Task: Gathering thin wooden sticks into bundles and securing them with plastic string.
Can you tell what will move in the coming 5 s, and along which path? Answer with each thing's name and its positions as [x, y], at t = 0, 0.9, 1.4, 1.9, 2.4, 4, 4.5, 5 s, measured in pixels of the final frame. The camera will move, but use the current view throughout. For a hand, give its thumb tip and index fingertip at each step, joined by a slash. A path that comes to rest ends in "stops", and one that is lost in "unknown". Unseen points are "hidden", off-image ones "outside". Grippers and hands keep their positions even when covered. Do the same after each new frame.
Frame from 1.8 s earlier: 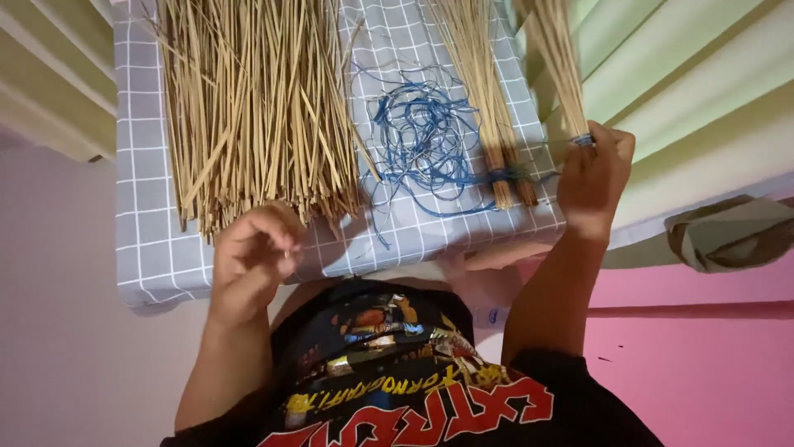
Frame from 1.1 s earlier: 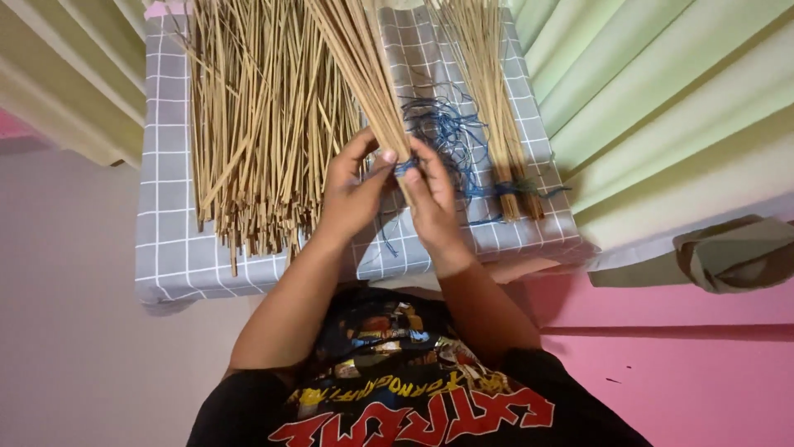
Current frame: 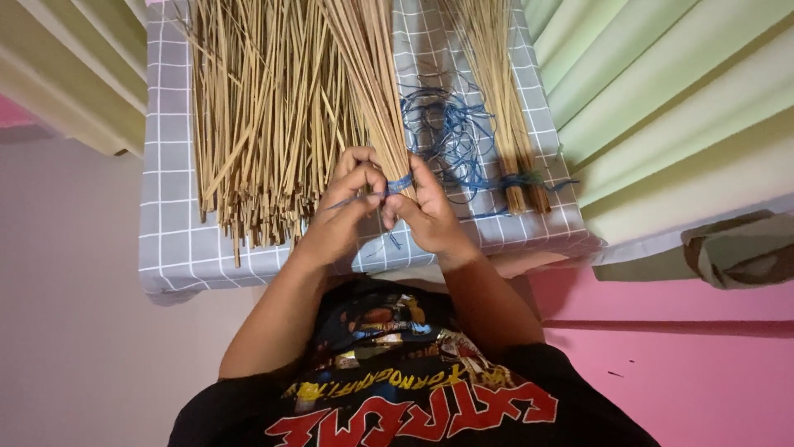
bundle of thin wooden sticks: [370, 75] [337, 85] [393, 72] [191, 119] [162, 123] [49, 137] [85, 200] [72, 253]
short blue plastic string: [398, 185] [401, 209] [431, 181] [408, 190] [359, 128] hidden hidden hidden
left hand: [380, 195]/[381, 204] [300, 213]/[342, 215] [85, 243]/[117, 247] [280, 140]/[290, 98] [169, 88]/[193, 115] outside [72, 177]/[91, 212] [45, 235]/[74, 263]
right hand: [392, 197]/[390, 153] [414, 213]/[382, 185] [439, 192]/[414, 161] [406, 203]/[389, 170] [470, 124]/[458, 136] outside unknown

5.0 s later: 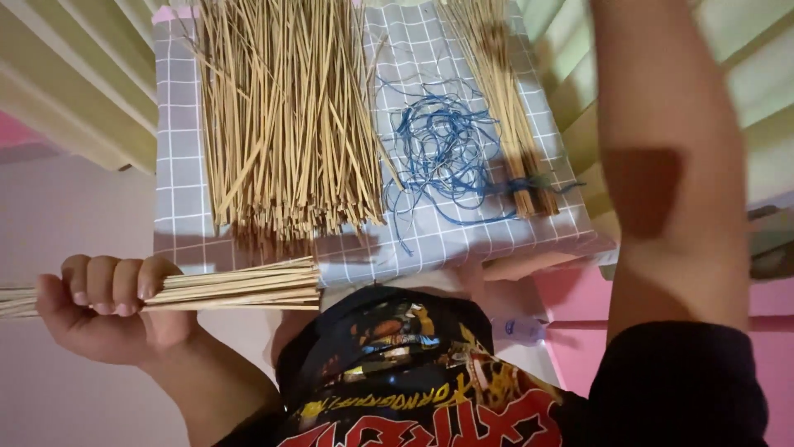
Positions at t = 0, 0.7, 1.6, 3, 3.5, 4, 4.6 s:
bundle of thin wooden sticks: [74, 299] [162, 164] [358, 58] [395, 76] [396, 78] [405, 74] [394, 84]
left hand: [48, 282]/[77, 310] [220, 166]/[229, 204] [364, 190]/[350, 150] [375, 195]/[367, 174] [360, 188]/[357, 181] [229, 185]/[232, 184] [353, 195]/[344, 192]
right hand: [458, 14]/[456, 6] [366, 245]/[330, 219] [365, 151]/[371, 156] [374, 156]/[369, 144] [373, 156]/[374, 154] [379, 148]/[379, 149] [368, 164]/[366, 154]

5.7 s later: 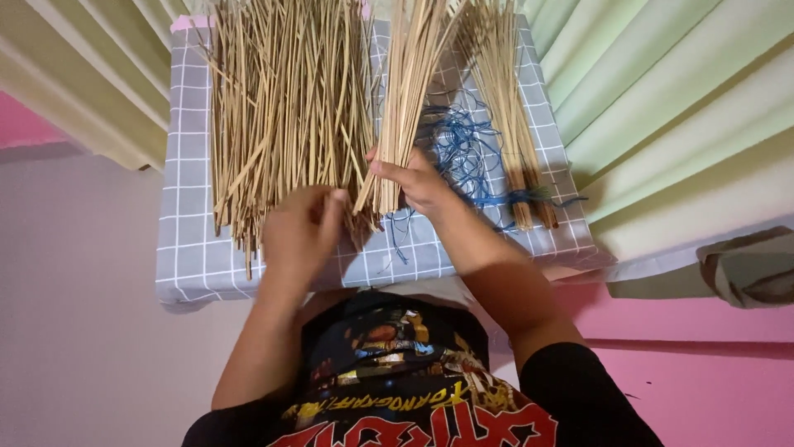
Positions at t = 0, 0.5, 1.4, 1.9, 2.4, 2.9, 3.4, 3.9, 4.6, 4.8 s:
left hand: [342, 196]/[333, 194] [308, 184]/[313, 190] [350, 199]/[346, 198] [284, 183]/[274, 181] [342, 201]/[339, 199] [278, 197]/[274, 202] [373, 215]/[368, 204] [329, 195]/[327, 192] [355, 201]/[349, 198] [323, 190]/[319, 192]
right hand: [374, 164]/[373, 154] [379, 159]/[378, 147] [365, 174]/[364, 164] [372, 162]/[373, 152] [362, 179]/[362, 166] [376, 157]/[376, 148] [363, 187]/[364, 172] [372, 171]/[373, 167] [365, 179]/[364, 174] [366, 171]/[368, 169]

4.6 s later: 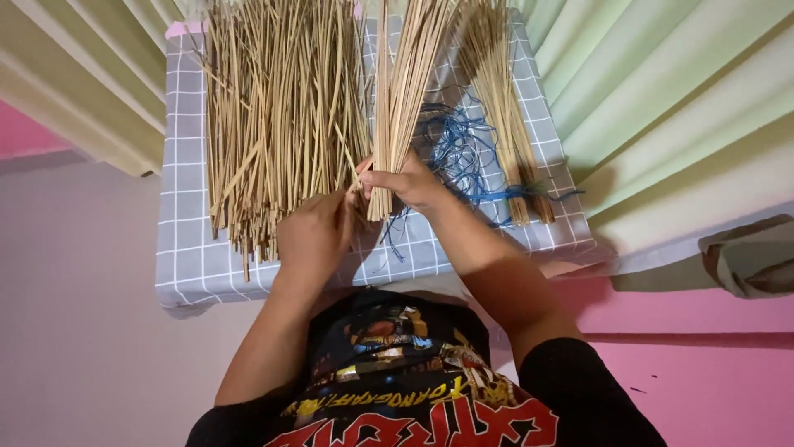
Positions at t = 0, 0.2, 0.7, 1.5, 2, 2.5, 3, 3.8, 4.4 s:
left hand: [351, 200]/[345, 198] [319, 190]/[315, 193] [296, 179]/[287, 180] [283, 181]/[279, 183] [299, 180]/[286, 175] [339, 195]/[338, 195] [275, 174]/[274, 180] [360, 201]/[356, 203] [280, 169]/[264, 158]
right hand: [361, 178]/[360, 173] [363, 170]/[364, 168] [364, 165]/[364, 164] [370, 157]/[369, 154] [365, 165]/[363, 158] [360, 173]/[357, 171] [365, 157]/[368, 167] [365, 177]/[363, 167] [365, 163]/[364, 150]

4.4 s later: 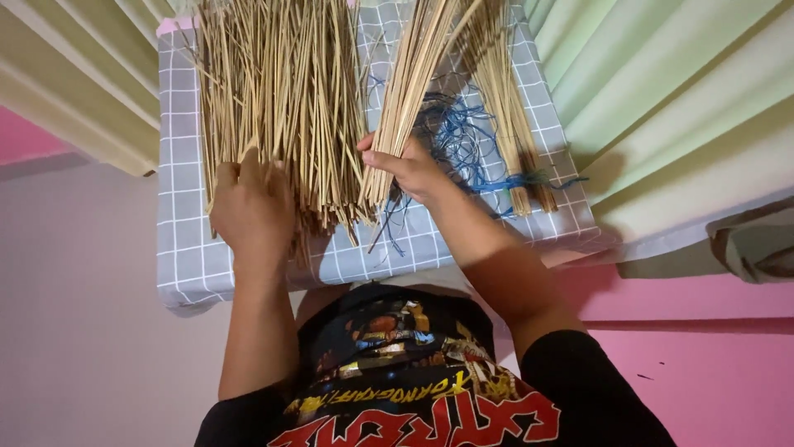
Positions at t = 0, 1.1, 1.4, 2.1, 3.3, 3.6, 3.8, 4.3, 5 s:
bundle of thin wooden sticks: [408, 81] [410, 85] [408, 86] [396, 89] [413, 84] [394, 86] [384, 84] [407, 82] [404, 81]
single thin wooden stick: [395, 192] [389, 194] [388, 197] [383, 208] [383, 196] [386, 205] stops
left hand: [276, 166]/[259, 155] [282, 175]/[282, 184] [274, 173]/[274, 179] [355, 196]/[350, 195] [334, 182]/[324, 179] [364, 200]/[361, 201] [347, 194]/[348, 196] [276, 173]/[277, 181] [266, 171]/[270, 186]
right hand: [363, 158]/[361, 145] [365, 158]/[363, 152] [363, 159]/[361, 153] [360, 167]/[351, 151] [369, 145]/[368, 144] [361, 161]/[356, 154] [359, 162]/[353, 155] [371, 144]/[366, 141] [369, 146]/[365, 144]

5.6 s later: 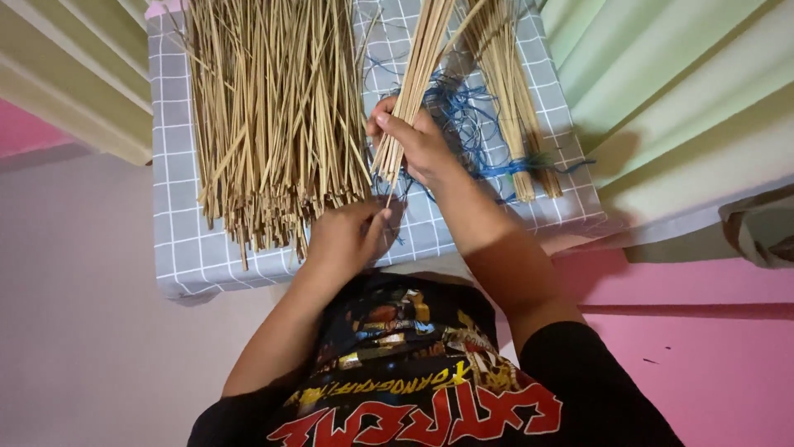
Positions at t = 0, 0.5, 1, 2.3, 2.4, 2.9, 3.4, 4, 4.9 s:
bundle of thin wooden sticks: [419, 65] [425, 63] [421, 57] [339, 66] [340, 64] [386, 62] [358, 66] [344, 64] [386, 51]
single thin wooden stick: [401, 159] [335, 233] hidden hidden hidden hidden hidden hidden hidden
left hand: [384, 220]/[382, 219] [220, 345]/[225, 344] unknown
right hand: [380, 114]/[377, 112] [387, 111]/[381, 107] [385, 115]/[379, 110] [357, 149]/[347, 140] [357, 149]/[348, 142] [369, 129]/[364, 127] [361, 151]/[352, 141] [362, 154]/[351, 149] [379, 114]/[371, 113]

